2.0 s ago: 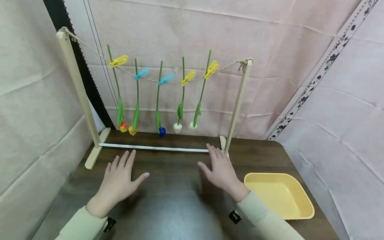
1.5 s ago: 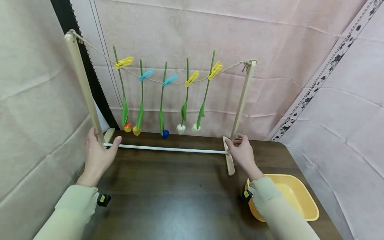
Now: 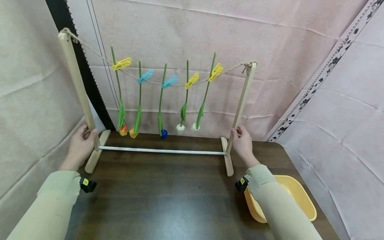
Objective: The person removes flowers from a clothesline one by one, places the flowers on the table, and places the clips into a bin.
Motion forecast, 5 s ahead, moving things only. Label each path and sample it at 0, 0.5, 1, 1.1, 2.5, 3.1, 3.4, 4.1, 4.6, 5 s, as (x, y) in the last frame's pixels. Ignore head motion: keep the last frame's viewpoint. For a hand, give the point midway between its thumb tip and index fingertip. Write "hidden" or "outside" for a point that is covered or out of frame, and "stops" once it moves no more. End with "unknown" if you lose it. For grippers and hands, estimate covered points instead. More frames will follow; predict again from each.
wooden clothesline rack: (163, 151) (162, 150) (162, 154) (162, 154) (161, 161) (160, 166) (159, 168) stops
white tulip: (205, 97) (205, 98) (207, 101) (207, 102) (208, 109) (209, 114) stops
white tulip: (187, 99) (187, 99) (187, 103) (186, 104) (187, 110) (187, 114) stops
blue tulip: (161, 103) (160, 104) (160, 106) (160, 106) (159, 114) (157, 118) stops
yellow-orange tulip: (140, 101) (140, 101) (139, 104) (139, 104) (136, 112) (134, 116) (132, 118) stops
yellow clothespin: (215, 73) (216, 73) (217, 76) (217, 76) (220, 83) (221, 87) stops
yellow clothespin: (192, 81) (193, 81) (193, 84) (193, 85) (193, 92) (193, 96) stops
blue clothespin: (170, 82) (170, 83) (169, 86) (170, 86) (169, 93) (168, 97) stops
blue clothespin: (145, 77) (146, 77) (145, 81) (144, 81) (142, 87) (140, 92) stops
left hand: (92, 126) (89, 124) (88, 128) (88, 129) (84, 137) (80, 142) (77, 145) (77, 145) (72, 139) (74, 124)
right hand: (232, 127) (232, 128) (234, 132) (235, 134) (237, 141) (239, 146) (239, 148) (239, 149) (239, 153) (245, 146)

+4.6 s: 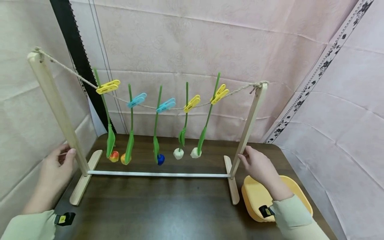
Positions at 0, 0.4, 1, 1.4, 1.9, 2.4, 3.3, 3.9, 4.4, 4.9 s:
white tulip: (208, 121) (208, 121) (208, 121) (208, 121) (208, 119) (211, 120) (209, 133) (181, 178) (151, 199) (137, 208)
yellow clothespin: (220, 94) (220, 94) (220, 94) (220, 94) (218, 95) (218, 97) (235, 92) (255, 152) (261, 182) (257, 192)
left hand: (70, 148) (74, 133) (170, 139) (203, 133) (207, 118) (211, 119) (208, 135) (184, 178) (161, 198) (151, 205)
right hand: (239, 156) (244, 149) (236, 108) (225, 94) (222, 88) (223, 92) (242, 93) (260, 156) (261, 184) (261, 195)

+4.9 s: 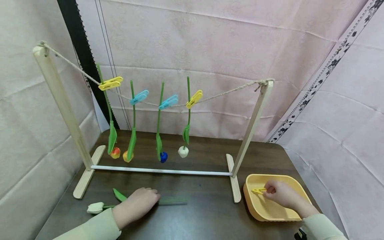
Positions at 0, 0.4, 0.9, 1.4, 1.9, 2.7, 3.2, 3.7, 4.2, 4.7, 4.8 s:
white tulip: (189, 119) (189, 119) (189, 119) (189, 119) (189, 119) (190, 119) (190, 120) (190, 121) (188, 129) (181, 138) (178, 145)
yellow clothespin: (194, 99) (194, 99) (194, 99) (194, 99) (194, 99) (194, 100) (195, 101) (194, 105) (201, 98) (213, 114) (219, 124)
left hand: (153, 201) (151, 203) (153, 205) (178, 165) (187, 132) (189, 113) (190, 116) (190, 117) (189, 125) (182, 136) (181, 142)
right hand: (263, 194) (265, 197) (263, 190) (240, 162) (213, 126) (197, 90) (198, 93) (197, 98) (206, 93) (215, 114) (222, 125)

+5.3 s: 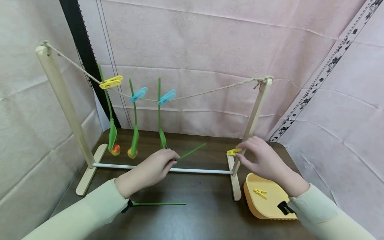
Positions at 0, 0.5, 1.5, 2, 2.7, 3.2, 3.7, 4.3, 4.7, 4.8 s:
white tulip: (166, 163) (154, 184) (145, 196) (145, 198) (144, 200) stops
yellow clothespin: (234, 152) (250, 172) (264, 183) (264, 186) stops
left hand: (176, 162) (167, 184) (156, 197) (156, 198) (159, 195) (162, 158) (160, 129) (160, 118) stops
right hand: (236, 153) (251, 172) (264, 183) (268, 189) (258, 181) (236, 157) (208, 133) (177, 103) (170, 94) (171, 93)

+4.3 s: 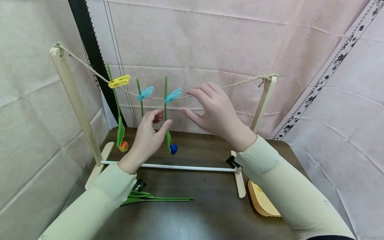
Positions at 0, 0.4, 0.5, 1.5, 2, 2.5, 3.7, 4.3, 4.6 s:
blue tulip: (165, 117) (166, 120) (165, 120) (167, 126) (167, 136) (165, 154) (144, 187) (143, 197) (143, 199)
blue clothespin: (173, 96) (173, 97) (172, 98) (174, 100) (189, 104) (222, 137) (264, 191) (264, 195) (264, 196)
left hand: (166, 116) (166, 117) (166, 117) (169, 126) (169, 135) (172, 152) (161, 189) (160, 199) (159, 199)
right hand: (183, 101) (176, 92) (177, 91) (180, 96) (196, 104) (226, 139) (265, 191) (268, 199) (268, 199)

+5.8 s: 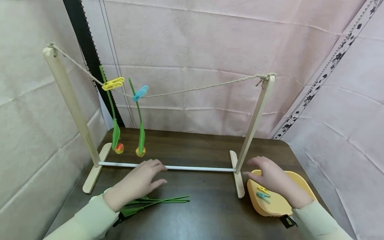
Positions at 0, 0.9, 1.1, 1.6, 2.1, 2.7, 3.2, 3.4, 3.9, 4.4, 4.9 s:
yellow-orange tulip: (140, 119) (140, 119) (140, 119) (139, 119) (140, 121) (140, 124) (141, 130) (142, 136) (147, 160) (140, 180) (135, 195)
blue clothespin: (140, 93) (140, 93) (140, 93) (140, 94) (137, 99) (134, 97) (148, 101) (165, 109) (201, 132) (234, 158) (265, 181)
left hand: (165, 177) (137, 122) (138, 120) (140, 117) (140, 118) (139, 121) (141, 128) (143, 133) (153, 159) (150, 180) (151, 194)
right hand: (244, 170) (180, 115) (168, 105) (144, 92) (142, 94) (139, 95) (155, 98) (170, 108) (205, 133) (238, 159) (267, 181)

